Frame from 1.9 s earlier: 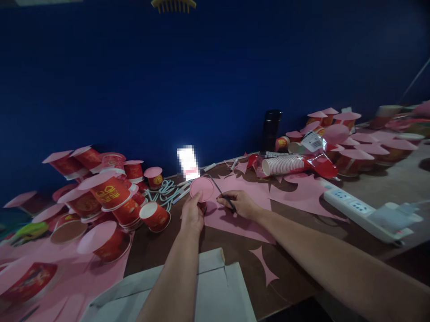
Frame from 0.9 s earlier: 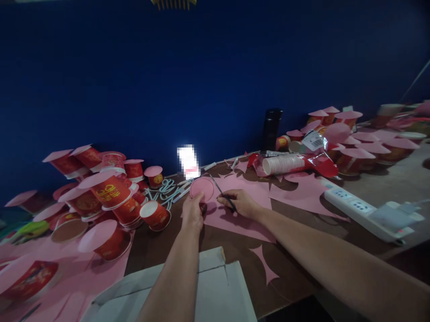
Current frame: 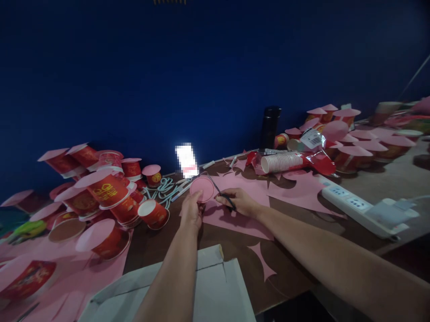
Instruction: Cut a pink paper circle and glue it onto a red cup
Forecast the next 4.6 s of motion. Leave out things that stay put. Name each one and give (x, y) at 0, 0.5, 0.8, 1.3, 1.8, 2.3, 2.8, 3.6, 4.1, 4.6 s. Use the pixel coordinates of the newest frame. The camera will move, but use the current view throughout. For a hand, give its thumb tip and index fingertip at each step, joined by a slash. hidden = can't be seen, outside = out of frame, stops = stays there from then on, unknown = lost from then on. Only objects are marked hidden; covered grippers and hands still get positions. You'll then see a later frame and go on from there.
pink paper circle: (202, 189) (203, 190) (203, 190) (185, 188) (198, 188) (196, 187) (197, 182) (198, 182) (197, 184) (192, 186)
black-handled scissors: (224, 195) (224, 196) (224, 197) (229, 182) (227, 182) (222, 190) (213, 203) (214, 202) (214, 202) (217, 202)
left hand: (204, 190)/(200, 192) (204, 190)/(201, 192) (203, 191)/(200, 191) (188, 189)/(183, 190) (201, 189)/(196, 190) (199, 190)/(194, 190) (199, 186)/(195, 190) (200, 186)/(196, 189) (200, 187)/(196, 190) (195, 188)/(192, 192)
right hand: (217, 199)/(218, 202) (217, 199)/(219, 203) (217, 199)/(217, 202) (224, 192)/(227, 183) (227, 191)/(229, 178) (219, 193)/(217, 190) (212, 209)/(208, 204) (212, 205)/(212, 209) (214, 206)/(212, 210) (219, 207)/(218, 202)

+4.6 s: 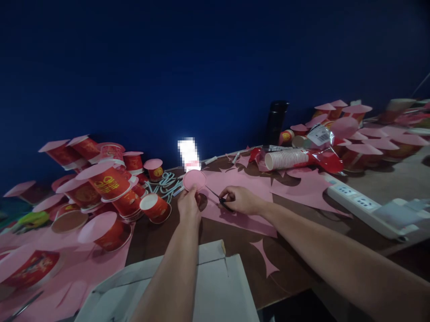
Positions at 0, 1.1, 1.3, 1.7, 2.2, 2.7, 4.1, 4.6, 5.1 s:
pink paper circle: (194, 181) (222, 191) (222, 193) (223, 193) stops
black-handled scissors: (220, 198) (238, 186) stops
large pink paper offcut with curved edges: (305, 190) (305, 190) (305, 190) (305, 190) (305, 190) (305, 190) (295, 202) (286, 195) (286, 195)
left hand: (198, 183)/(194, 187) (223, 194)/(221, 197) stops
right hand: (221, 202)/(221, 198) (235, 191)/(232, 186) (236, 182)/(235, 181) (242, 182)/(240, 181) (276, 171)/(271, 168) (293, 158)/(288, 157) (263, 174)/(261, 174) (258, 168)/(265, 156) (261, 166)/(265, 150)

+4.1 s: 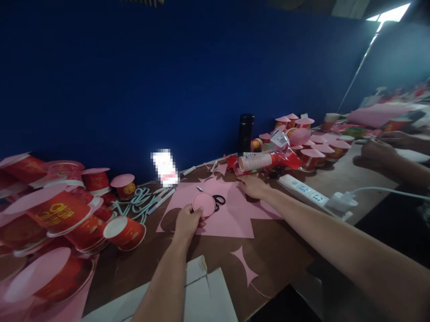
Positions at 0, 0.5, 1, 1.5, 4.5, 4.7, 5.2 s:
large pink paper offcut with curved edges: (263, 207) (254, 202) stops
right hand: (238, 181)/(237, 181) (234, 176)/(239, 164) (236, 173)/(239, 158) (244, 168)/(247, 163) (123, 219)/(134, 195) (182, 163)/(181, 165) (191, 170)/(189, 170)

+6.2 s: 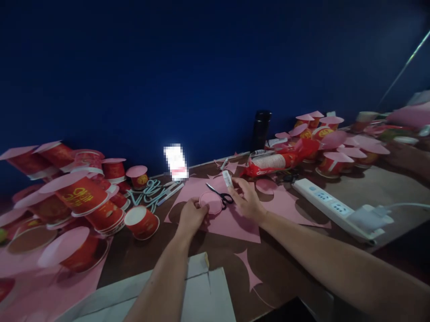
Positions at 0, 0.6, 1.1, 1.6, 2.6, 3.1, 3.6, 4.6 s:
pink paper circle: (211, 203) (213, 218) (217, 216) (215, 209) (214, 210) (212, 214) (207, 204) (205, 203)
white glue stick: (228, 181) (229, 189) (229, 192) (229, 193) (226, 193) (227, 198) (222, 199) (212, 199)
left hand: (208, 205)/(206, 203) (204, 212)/(197, 202) (225, 219)/(222, 210) (215, 207)/(214, 212) (213, 213)/(212, 217) (209, 208)/(207, 212) (204, 202)/(204, 205) (203, 202)/(203, 205)
right hand: (230, 189)/(229, 181) (234, 185)/(233, 189) (233, 186)/(234, 192) (230, 188)/(233, 193) (228, 190)/(226, 189) (226, 193)/(224, 194) (222, 197)/(219, 193) (210, 203)/(207, 194)

